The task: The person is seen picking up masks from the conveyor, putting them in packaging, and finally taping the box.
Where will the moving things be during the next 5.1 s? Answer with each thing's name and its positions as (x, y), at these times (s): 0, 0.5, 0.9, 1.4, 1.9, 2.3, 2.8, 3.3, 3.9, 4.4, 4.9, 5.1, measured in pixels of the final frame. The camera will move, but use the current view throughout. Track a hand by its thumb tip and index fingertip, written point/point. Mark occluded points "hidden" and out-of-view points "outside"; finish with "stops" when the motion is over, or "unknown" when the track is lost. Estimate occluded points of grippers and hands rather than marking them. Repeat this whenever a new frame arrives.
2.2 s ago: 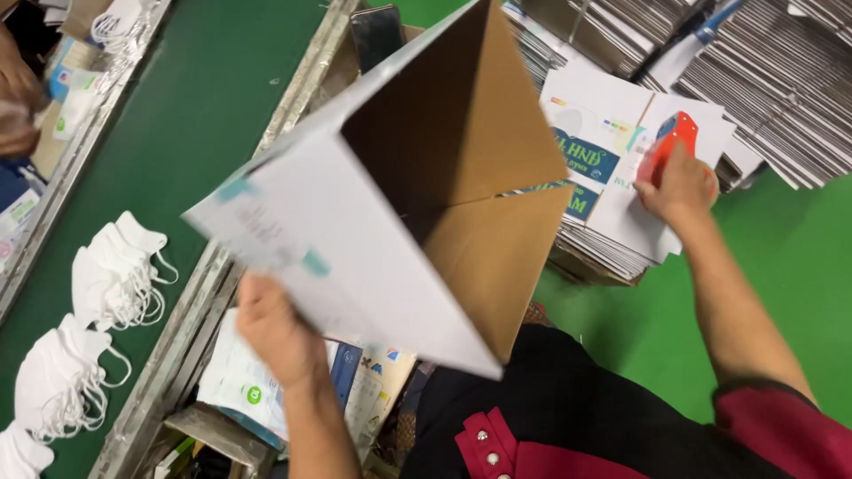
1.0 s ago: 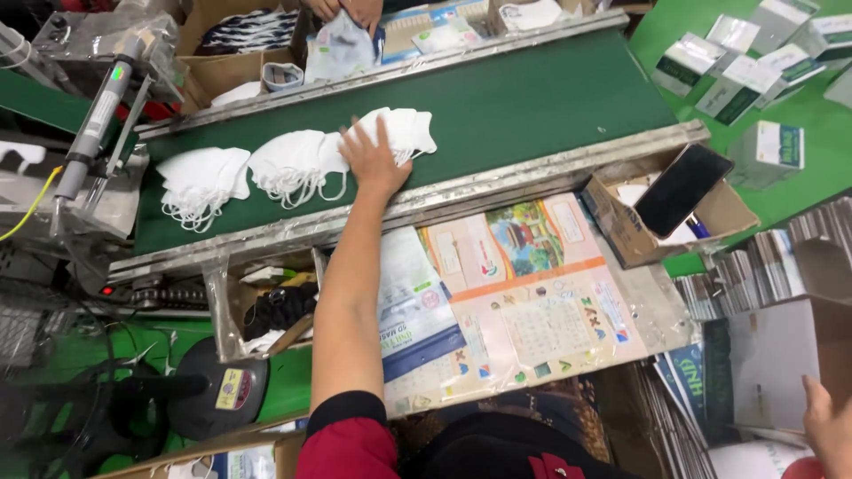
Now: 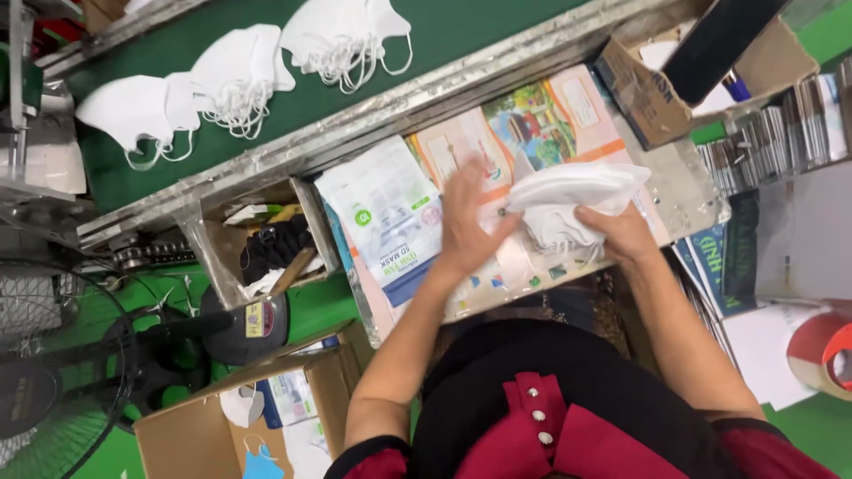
stack of white masks: (572, 200) (552, 215) (547, 223) (529, 214) (624, 258) (514, 242) (543, 267) (506, 282) (526, 220) (556, 227) (572, 218) (561, 196)
white and blue mask pouch: (386, 220) (386, 220) (386, 220) (386, 220) (386, 220) (393, 214) (481, 220) (468, 206) (531, 203) (556, 220) (572, 208) (562, 185)
left hand: (521, 220)/(502, 175) (544, 237)/(511, 182) (534, 235)/(542, 202) (524, 231)/(493, 190) (415, 288)/(415, 279) (410, 264)/(410, 261) (515, 264)/(510, 268) (480, 260)/(475, 240) (535, 253)/(533, 230) (519, 254)/(508, 242) (514, 225)/(517, 223) (523, 185)/(507, 153)
right hand: (581, 212)/(581, 178) (564, 236)/(571, 184) (548, 247)/(554, 188) (542, 223)/(536, 189) (561, 207)/(552, 186) (528, 223)/(518, 199) (537, 228)/(533, 203) (519, 253)/(519, 211) (554, 293)/(540, 264) (578, 239)/(587, 215) (613, 176)/(602, 179) (627, 134)/(625, 137)

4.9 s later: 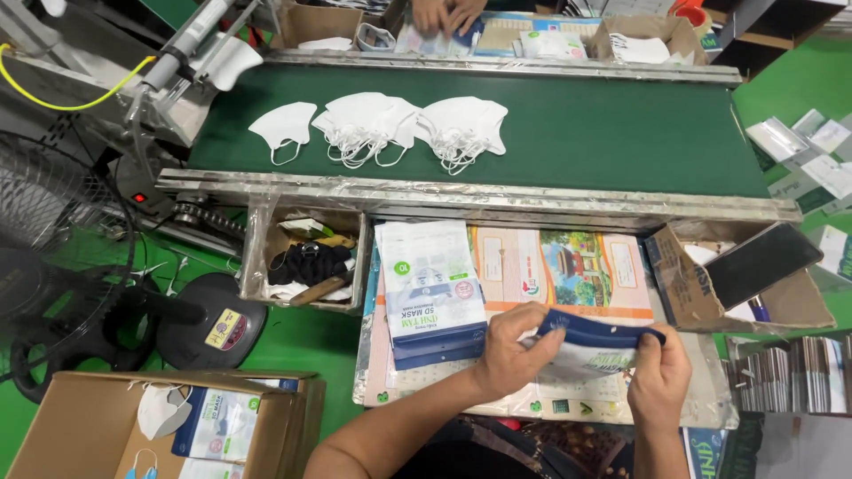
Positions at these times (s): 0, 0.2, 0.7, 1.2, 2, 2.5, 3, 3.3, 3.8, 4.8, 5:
stack of white masks: (596, 357) (591, 334) (610, 301) stops
stack of white masks: (462, 128) (462, 128) (475, 106) (514, 124) (582, 351) (543, 335) (636, 401) (548, 343) (499, 361) (535, 387) (515, 354)
white and blue mask pouch: (598, 349) (592, 325) (607, 294) stops
white and blue mask pouch: (431, 289) (431, 289) (431, 289) (431, 289) (431, 289) (431, 289) (431, 289) (429, 283) (441, 272) (517, 312) (506, 316)
left hand: (558, 334)/(560, 334) (573, 305)/(568, 273) (462, 136)/(460, 122) (487, 159)/(484, 128) (545, 348)/(567, 325) (515, 355)/(515, 315) (437, 342)/(442, 329) (417, 345)/(424, 327) (452, 332)/(446, 332) (506, 349)/(501, 318) (499, 349)/(490, 328)
right hand: (646, 334)/(634, 334) (667, 305)/(664, 307) outside/(843, 269) outside (568, 360)/(577, 332) (541, 363)/(543, 335) (592, 393)/(574, 371) (556, 338)/(552, 324) (509, 347)/(511, 322) (550, 359)/(555, 327) (539, 365)/(528, 350)

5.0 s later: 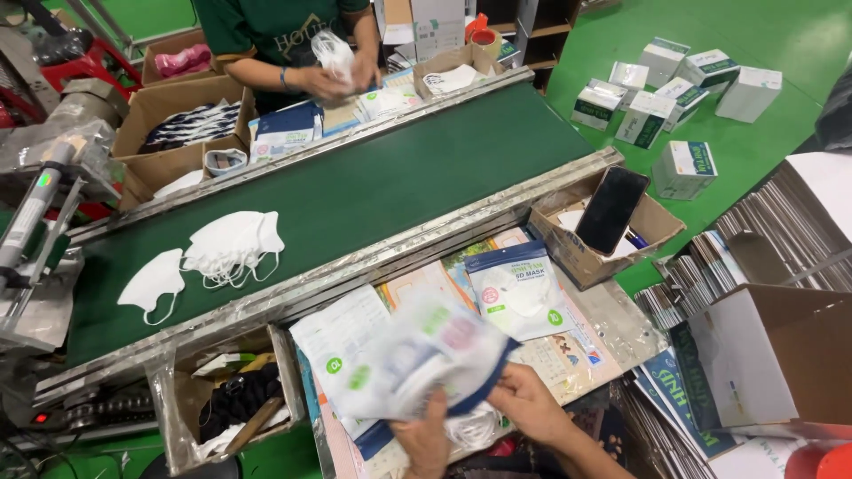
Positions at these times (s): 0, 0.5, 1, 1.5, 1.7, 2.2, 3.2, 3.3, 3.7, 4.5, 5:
stack of white masks: (450, 392) (448, 363) (479, 388) (485, 406) (475, 419) (519, 284) stops
stack of white masks: (233, 243) (233, 243) (233, 243) (233, 243) (233, 243) (233, 243) (477, 329) (485, 348) (474, 363) (551, 394) (503, 358)
white and blue mask pouch: (433, 359) (455, 346) (476, 381) (482, 398) (471, 412) (517, 279) stops
left hand: (445, 391)/(430, 375) (478, 390)/(472, 369) (455, 392)/(447, 378) (455, 405)/(454, 397) (451, 422)/(450, 413) (378, 298)/(345, 261) (487, 371)/(474, 328) (481, 368)/(474, 329) (473, 385)/(465, 354) (389, 408)/(391, 402) (374, 448)/(376, 425)
right hand: (480, 389)/(465, 380) (481, 392)/(458, 357) (511, 383)/(506, 360) (524, 376)/(519, 373) (507, 407)/(499, 385) (560, 288)/(585, 251) (503, 346)/(499, 325) (502, 362)/(496, 343) (496, 381)/(492, 353) (520, 365)/(505, 345) (523, 336)/(516, 326)

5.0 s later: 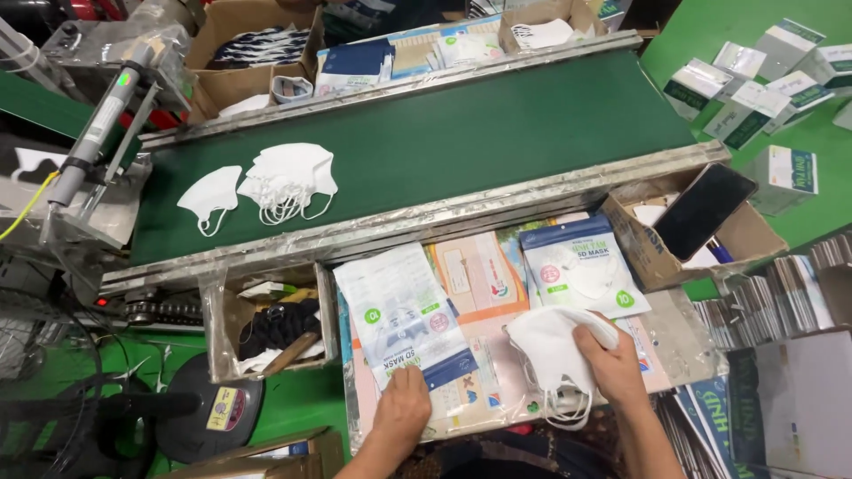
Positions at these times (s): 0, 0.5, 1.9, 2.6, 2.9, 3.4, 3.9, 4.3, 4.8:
stack of white masks: (559, 351) (540, 362) (528, 386) (573, 419) (547, 369) (564, 355) (568, 383) (553, 387) (553, 399)
white and blue mask pouch: (403, 319) (406, 319) (486, 317) (539, 339) (550, 349) (564, 344) (568, 377) (553, 381) (550, 395)
left hand: (403, 402)/(408, 382) (413, 392)/(419, 381) (487, 373)/(478, 385) (528, 393)/(515, 354) (545, 380)/(541, 350) (565, 388)/(569, 363) (549, 400)/(536, 373) (505, 385)/(504, 379) (523, 399)/(521, 399)
right hand: (576, 332)/(569, 319) (559, 341)/(548, 334) (535, 361)/(532, 344) (582, 363)/(579, 340) (559, 377)/(550, 357) (574, 404)/(566, 362) (585, 405)/(569, 389) (607, 369)/(605, 353) (614, 369)/(607, 373)

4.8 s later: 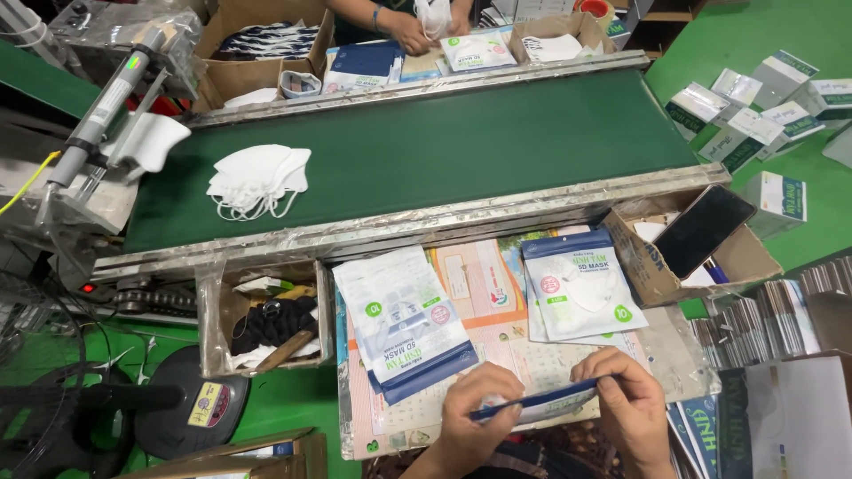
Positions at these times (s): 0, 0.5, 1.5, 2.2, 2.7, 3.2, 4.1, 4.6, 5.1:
stack of white masks: (542, 406) (527, 416) (579, 286) stops
stack of white masks: (258, 177) (258, 177) (307, 162) (560, 376) (533, 379) (518, 372) (531, 370) (534, 378) (511, 348)
white and blue mask pouch: (539, 402) (523, 409) (575, 279) stops
left hand: (513, 405)/(511, 404) (492, 393)/(494, 389) (325, 178)/(319, 166) (543, 396)/(544, 350) (515, 385)/(513, 353) (503, 381)/(492, 337) (406, 382)/(407, 356) (409, 374)/(407, 359) unknown
right hand: (603, 379)/(596, 383) (563, 408)/(565, 384) (569, 385)/(563, 363) (567, 372)/(564, 345) (547, 387)/(560, 346) (533, 376)/(528, 352) (546, 338)/(533, 325) (544, 353)/(540, 335) (506, 342)/(504, 327)

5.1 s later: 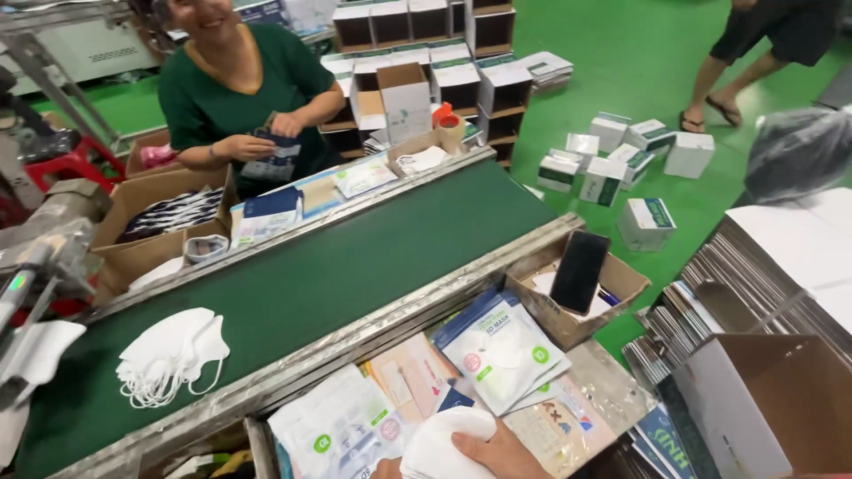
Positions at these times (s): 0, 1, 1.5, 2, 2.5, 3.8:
stack of white masks: (447, 448) outside (437, 445) (441, 407) (461, 472) (493, 405)
white and blue mask pouch: (365, 446) (389, 437) (434, 425) (440, 404) (458, 465) (488, 397)
right hand: (458, 439)/(454, 423) (446, 442)/(434, 407) (476, 446)/(469, 425) (475, 420)/(457, 403) (504, 420)/(493, 399) (515, 394)/(517, 354)

